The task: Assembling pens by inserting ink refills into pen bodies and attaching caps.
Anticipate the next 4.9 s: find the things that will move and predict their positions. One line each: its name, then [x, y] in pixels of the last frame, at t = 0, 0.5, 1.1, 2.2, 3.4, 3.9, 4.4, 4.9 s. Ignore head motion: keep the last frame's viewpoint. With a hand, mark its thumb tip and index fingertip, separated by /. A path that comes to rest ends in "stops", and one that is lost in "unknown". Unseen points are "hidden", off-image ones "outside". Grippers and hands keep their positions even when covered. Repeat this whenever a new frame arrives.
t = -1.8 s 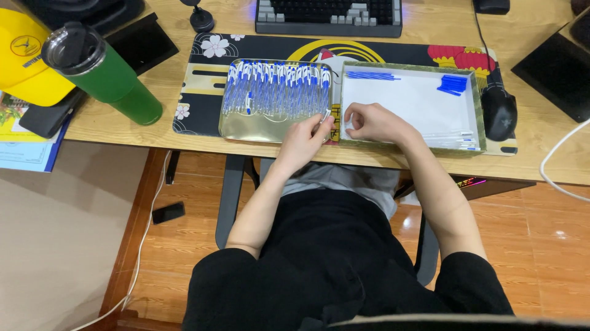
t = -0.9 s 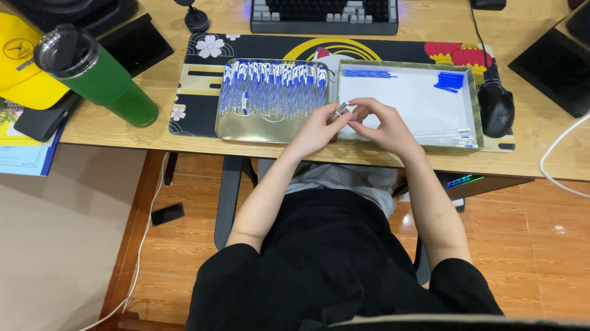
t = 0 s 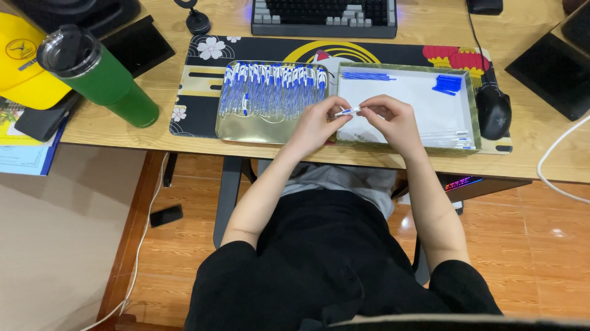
clear pen body with white clip: [343, 113] [343, 110] [331, 94] [319, 84] [338, 93] [316, 75] [322, 91] [338, 97]
thin blue ink refill: hidden hidden hidden [373, 73] [359, 90] hidden hidden hidden
left hand: [348, 121]/[350, 109] [350, 120]/[351, 100] [328, 104]/[331, 97] [316, 94]/[318, 87] [332, 99]/[335, 93] [314, 89]/[316, 79] [318, 96]/[322, 89] [334, 104]/[339, 95]
right hand: [363, 111]/[362, 106] [362, 106]/[360, 98] [361, 81]/[363, 73] [393, 72]/[392, 71] [365, 92]/[364, 87] [439, 80]/[444, 78] [446, 80]/[446, 81] [432, 70]/[435, 69]

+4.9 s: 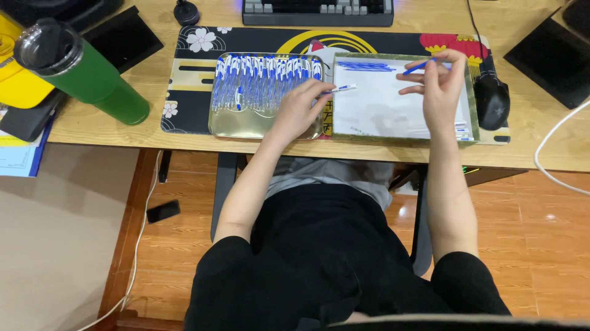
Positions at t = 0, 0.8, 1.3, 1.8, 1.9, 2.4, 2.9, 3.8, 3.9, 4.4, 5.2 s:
clear pen body with white clip: [334, 90] [342, 99] [341, 98] [343, 102] [341, 98] [348, 102] [341, 93] [280, 78] [278, 80] [266, 86] [241, 73]
blue pen plunger cap: [418, 66] [384, 87] [379, 90] [376, 95] [374, 92] [370, 100] hidden hidden hidden hidden hidden
left hand: [330, 97]/[335, 88] [338, 105]/[343, 96] [337, 103]/[342, 96] [340, 105]/[345, 99] [338, 103]/[343, 96] [341, 105]/[345, 100] [334, 104]/[342, 86] [296, 85]/[276, 47] [295, 85]/[271, 47] [286, 89]/[256, 56] [252, 76]/[245, 65]
right hand: [430, 60]/[434, 59] [373, 90]/[380, 82] [369, 93]/[369, 87] [366, 100]/[365, 92] [369, 102]/[372, 81] [375, 102]/[373, 99] [444, 76]/[434, 78] [486, 75]/[491, 71] [487, 75]/[494, 71] [487, 85]/[495, 76] [485, 86]/[493, 78]

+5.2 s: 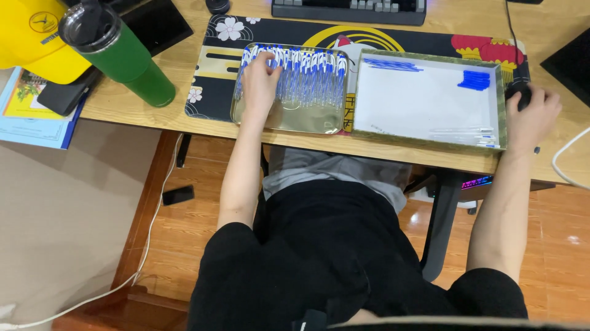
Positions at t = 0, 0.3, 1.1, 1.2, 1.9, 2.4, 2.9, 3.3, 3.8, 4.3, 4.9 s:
clear pen body with white clip: hidden hidden hidden hidden [465, 116] [390, 124] [379, 116] [349, 96] [347, 94] [349, 95] [352, 98]
black wired computer mouse: [520, 102] [519, 104] [526, 113] stops
left hand: [280, 69]/[274, 57] [291, 67]/[286, 55] [307, 77]/[309, 75] [306, 76]/[309, 75] [318, 85]/[322, 82] [384, 128]/[388, 120] [373, 120]/[380, 114] [342, 105]/[349, 92] [342, 104]/[348, 92] [344, 106]/[350, 93] [347, 106]/[354, 95]
right hand: [519, 95]/[528, 87] [519, 96]/[528, 87] [461, 132]/[458, 133] [460, 133]/[457, 134] [465, 116]/[462, 117] [406, 126]/[395, 122] [386, 125]/[381, 113] [375, 132]/[374, 117] [358, 129]/[358, 120] [360, 134]/[357, 127] [379, 133]/[381, 129]

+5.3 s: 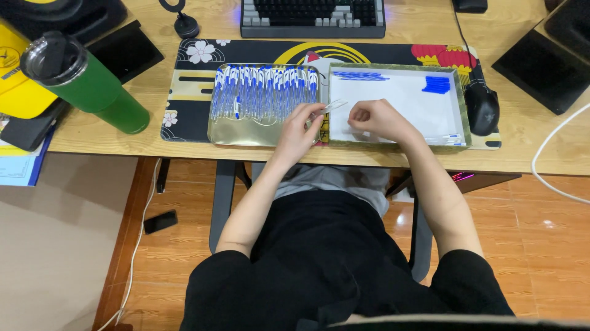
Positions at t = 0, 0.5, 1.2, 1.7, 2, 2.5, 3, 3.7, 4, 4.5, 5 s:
clear pen body with white clip: [325, 109] [333, 110] [333, 110] [333, 107] [331, 107] [318, 95] [321, 103] [334, 109] [337, 111] [334, 107] [332, 107]
thin blue ink refill: hidden hidden hidden hidden hidden [358, 79] [351, 111] [369, 88] [398, 84] [387, 88] hidden
left hand: [321, 118]/[327, 107] [325, 117]/[332, 108] [326, 117]/[333, 108] [325, 116]/[331, 107] [324, 115]/[329, 105] [317, 108]/[319, 97] [325, 110]/[325, 106] [335, 116]/[339, 102] [338, 116]/[340, 108] [333, 113]/[334, 105] [335, 114]/[335, 106]
right hand: [351, 126]/[350, 122] [356, 105]/[354, 100] [355, 105]/[353, 101] [363, 86]/[365, 81] [369, 81]/[369, 79] [373, 80]/[370, 80] [356, 116]/[353, 109] [369, 87]/[361, 88] [401, 82]/[394, 81] [391, 88]/[383, 86] [364, 105]/[357, 97]

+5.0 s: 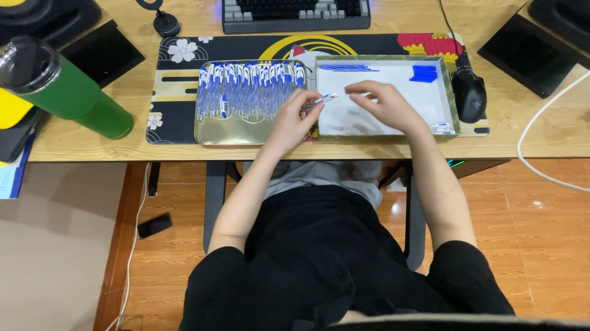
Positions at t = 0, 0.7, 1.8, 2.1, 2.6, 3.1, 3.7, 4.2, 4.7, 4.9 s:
clear pen body with white clip: [319, 100] [307, 102] [313, 118] [314, 118] [315, 116] [321, 115] [331, 112] [328, 118] [335, 114] [338, 118]
blue pen plunger cap: hidden hidden [344, 103] [342, 102] [340, 105] [337, 109] [348, 108] [352, 110] [355, 112] [357, 118]
left hand: [323, 107]/[323, 99] [312, 107]/[314, 96] [330, 113]/[332, 101] [333, 115]/[333, 104] [333, 114]/[333, 106] [336, 115]/[336, 103] [326, 115]/[332, 109] [326, 117]/[331, 114] [329, 118]/[337, 110] [333, 121]/[338, 115]
right hand: [351, 97]/[344, 88] [417, 79]/[419, 81] [351, 97]/[355, 90] [351, 94]/[355, 88] [347, 101]/[347, 93] [343, 106]/[342, 103] [352, 106]/[351, 105] [346, 118]/[341, 113] [374, 101]/[355, 102] [363, 109]/[346, 113]

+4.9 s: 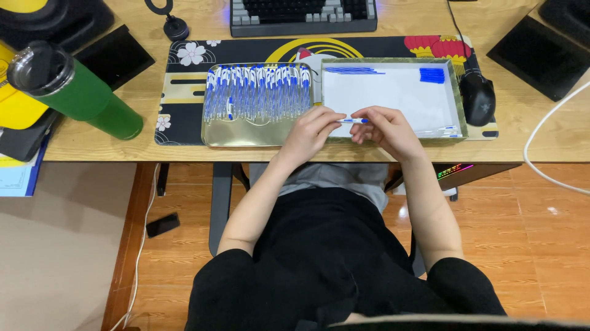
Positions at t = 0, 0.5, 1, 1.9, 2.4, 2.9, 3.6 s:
clear pen body with white clip: [345, 120] [339, 121] [317, 117] [330, 128] [325, 123] [312, 115] [317, 122]
blue pen plunger cap: [364, 120] [350, 115] [336, 110] [349, 124] [343, 116] [323, 104] [333, 112]
left hand: [339, 123]/[344, 118] [335, 122]/[340, 118] [318, 121]/[321, 113] [328, 131]/[331, 125] [323, 130]/[326, 116] [310, 121]/[315, 112] [320, 127]/[320, 119]
right hand: [370, 112]/[353, 116] [358, 114]/[350, 117] [382, 126]/[369, 116] [360, 137]/[350, 123] [444, 113]/[433, 102] [466, 105]/[492, 85] [467, 99]/[482, 81]

